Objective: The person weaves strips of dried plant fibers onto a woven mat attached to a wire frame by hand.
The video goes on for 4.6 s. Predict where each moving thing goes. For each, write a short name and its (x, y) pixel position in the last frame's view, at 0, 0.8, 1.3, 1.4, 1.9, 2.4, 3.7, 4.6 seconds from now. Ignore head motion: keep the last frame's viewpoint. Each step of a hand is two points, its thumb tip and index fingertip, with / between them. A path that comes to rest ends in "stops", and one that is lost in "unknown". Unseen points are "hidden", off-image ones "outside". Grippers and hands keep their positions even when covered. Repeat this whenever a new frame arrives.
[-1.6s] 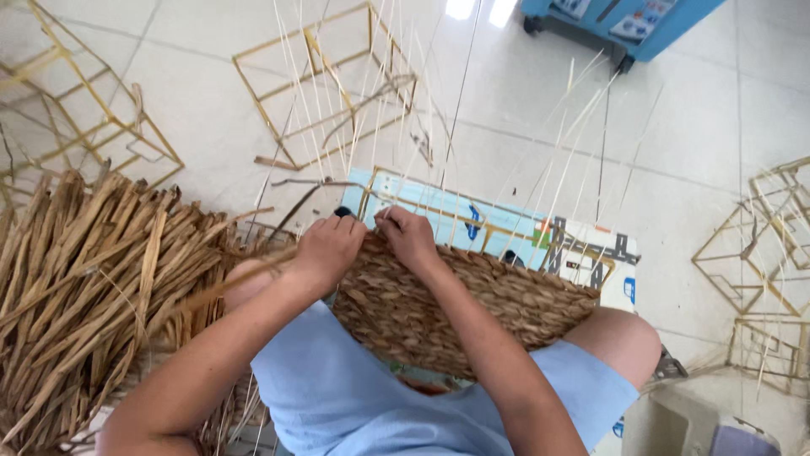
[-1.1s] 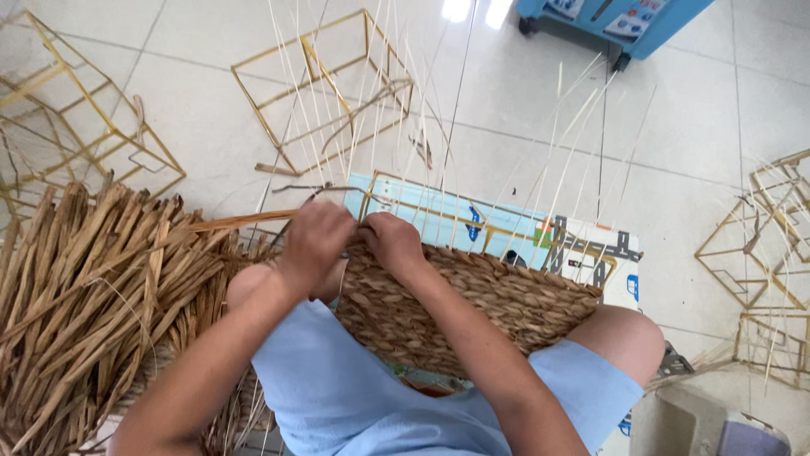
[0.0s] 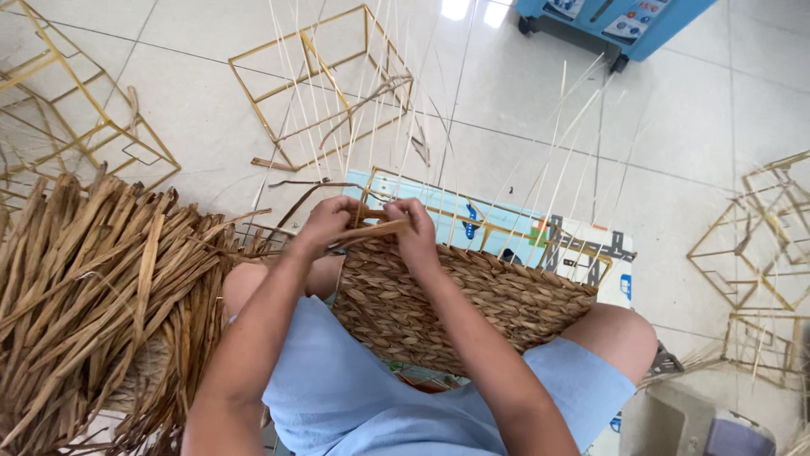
dried brown fiber strip: (373, 231) (369, 208) (344, 205) (343, 203) (296, 204) (269, 138) (419, 310) (437, 270)
left hand: (353, 216)/(360, 213) (292, 200)/(294, 192) (259, 201)/(260, 197) (250, 197)/(255, 198) (210, 197)/(204, 195) (319, 153)/(345, 153) (349, 214)/(353, 213) (359, 227)/(368, 225)
right hand: (387, 209)/(386, 215) (521, 248)/(489, 248) (561, 255)/(534, 251) (554, 261)/(532, 257) (518, 264)/(506, 265) (429, 240)/(427, 237) (377, 296)/(376, 286) (365, 233)/(369, 226)

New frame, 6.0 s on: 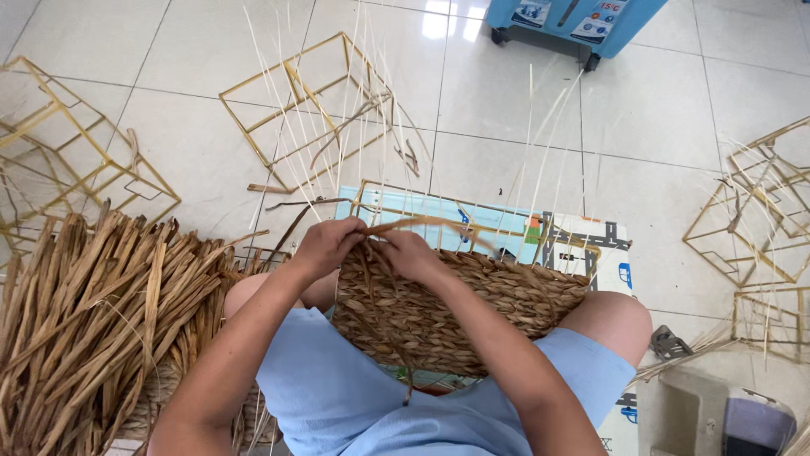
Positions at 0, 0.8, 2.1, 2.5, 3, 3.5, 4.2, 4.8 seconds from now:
dried brown fiber strip: (411, 222) (442, 229) (463, 252) (471, 269) (473, 281) (458, 275) (408, 295) (453, 343)
left hand: (362, 236)/(362, 229) (368, 231)/(365, 232) (378, 234)/(375, 231) (377, 240)/(374, 235) (381, 230)/(381, 227) (383, 230)/(381, 231) (386, 241)/(388, 235) (392, 235)/(389, 227)
right hand: (380, 239)/(373, 231) (415, 239)/(413, 226) (402, 258)/(399, 253) (405, 244)/(391, 231) (397, 269)/(383, 261) (405, 251)/(404, 246) (411, 283)/(411, 284) (400, 276)/(397, 247)

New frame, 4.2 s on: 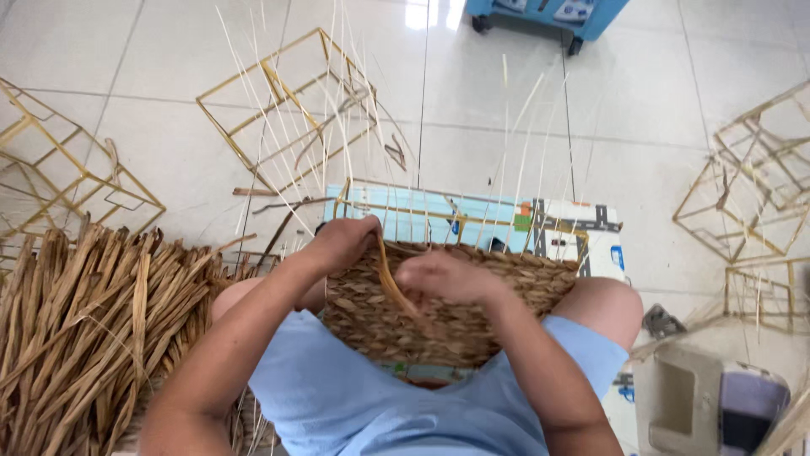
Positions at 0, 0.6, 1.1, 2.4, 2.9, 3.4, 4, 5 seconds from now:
dried brown fiber strip: (397, 294) (445, 340) (499, 252) (497, 262) (491, 266) (505, 308) (501, 301) (495, 302)
left hand: (374, 240)/(376, 235) (380, 234)/(377, 226) (378, 239)/(377, 240) (385, 232)/(388, 227) (390, 241)/(390, 236) (393, 240)/(390, 234) (395, 229)/(390, 233) (196, 327)/(185, 326)
right hand: (399, 283)/(400, 283) (388, 276)/(384, 247) (423, 243)/(419, 229) (407, 262)/(403, 254) (408, 238)/(409, 238) (402, 256)/(399, 266) (411, 251)/(414, 244) (425, 266)/(430, 259)

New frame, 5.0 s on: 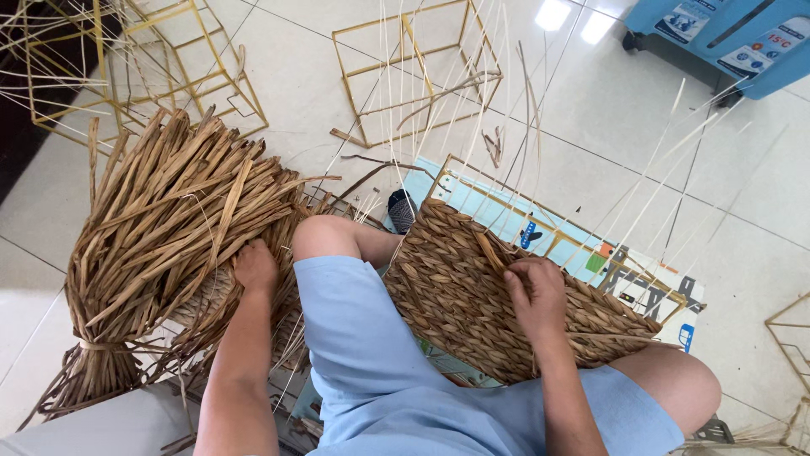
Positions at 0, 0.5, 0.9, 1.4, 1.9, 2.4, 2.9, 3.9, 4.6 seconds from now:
long thick dried fiber strip: hidden (275, 241) (217, 212) (491, 264) (610, 338) (622, 333) (631, 333) (619, 344) (602, 360)
left hand: (264, 245)/(255, 240) (285, 236)/(268, 241) (260, 216)/(254, 212) (405, 224)/(409, 217) (514, 271)/(514, 267) (479, 234)/(476, 233) (481, 226)/(479, 225) (490, 235)/(492, 227) (490, 236)/(488, 236)
right hand: (510, 272)/(517, 268) (495, 275)/(500, 270) (452, 280)/(452, 273) (553, 304)/(557, 289) (528, 289)/(537, 270) (509, 249)/(515, 247) (486, 240)/(494, 242) (499, 238)/(500, 227) (540, 264)/(552, 258)

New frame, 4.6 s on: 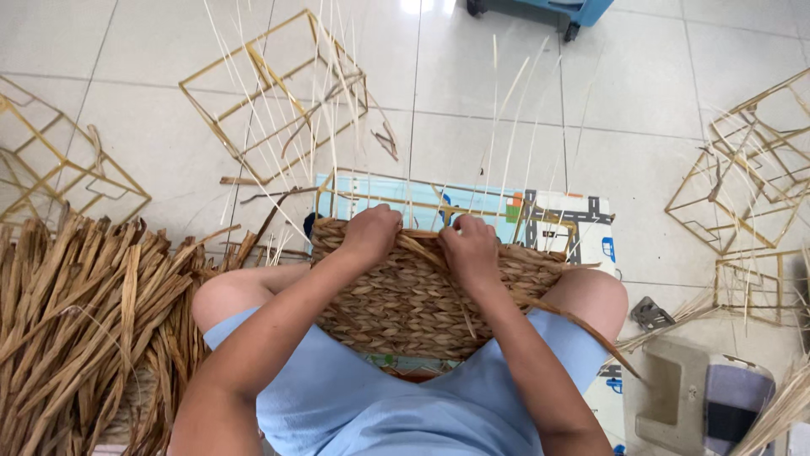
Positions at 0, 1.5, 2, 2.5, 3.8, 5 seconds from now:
long thick dried fiber strip: (525, 300) (506, 265) (515, 226) (506, 233) (505, 228) (518, 215)
left hand: (394, 226)/(392, 227) (405, 229)/(408, 218) (402, 228)/(404, 220) (403, 229)/(405, 220) (403, 233)/(404, 226) (421, 220)/(410, 213)
right hand: (443, 235)/(450, 226) (413, 241)/(413, 232) (418, 248)/(423, 246) (426, 245)/(423, 238) (446, 228)/(447, 231) (525, 249)/(512, 215)

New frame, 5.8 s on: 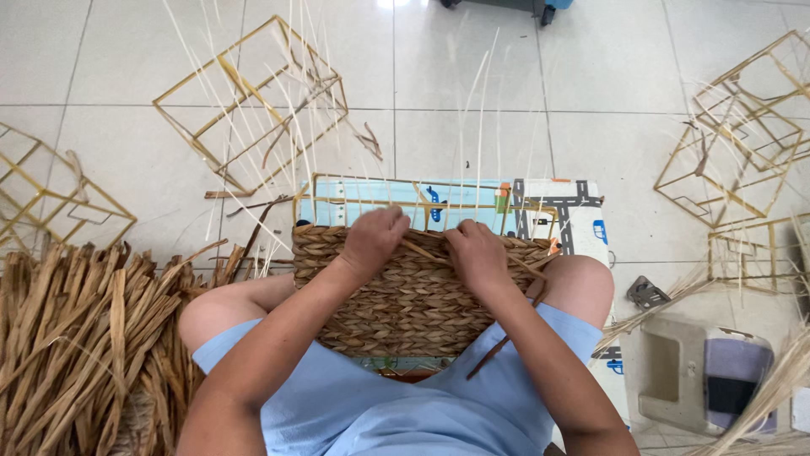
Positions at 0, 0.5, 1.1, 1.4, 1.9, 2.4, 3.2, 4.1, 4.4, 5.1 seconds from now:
long thick dried fiber strip: (525, 267) (533, 277) (525, 274) (525, 239) (513, 247) (509, 244) (532, 215) (486, 279) (476, 268) (440, 250)
left hand: (401, 224)/(400, 222) (408, 233)/(408, 229) (403, 227)/(401, 227) (410, 226)/(412, 222) (412, 228)/(410, 229) (413, 226)/(413, 222) (419, 222)/(421, 219) (414, 226)/(410, 220) (413, 227)/(411, 218) (429, 223)/(414, 211)
right hand: (446, 245)/(449, 240) (447, 223)/(439, 216) (449, 203)/(445, 217) (459, 255)/(442, 243) (437, 243)/(436, 241) (435, 243)/(430, 236) (439, 253)/(435, 243) (420, 219)/(422, 216) (420, 219)/(423, 218) (438, 221)/(444, 225)

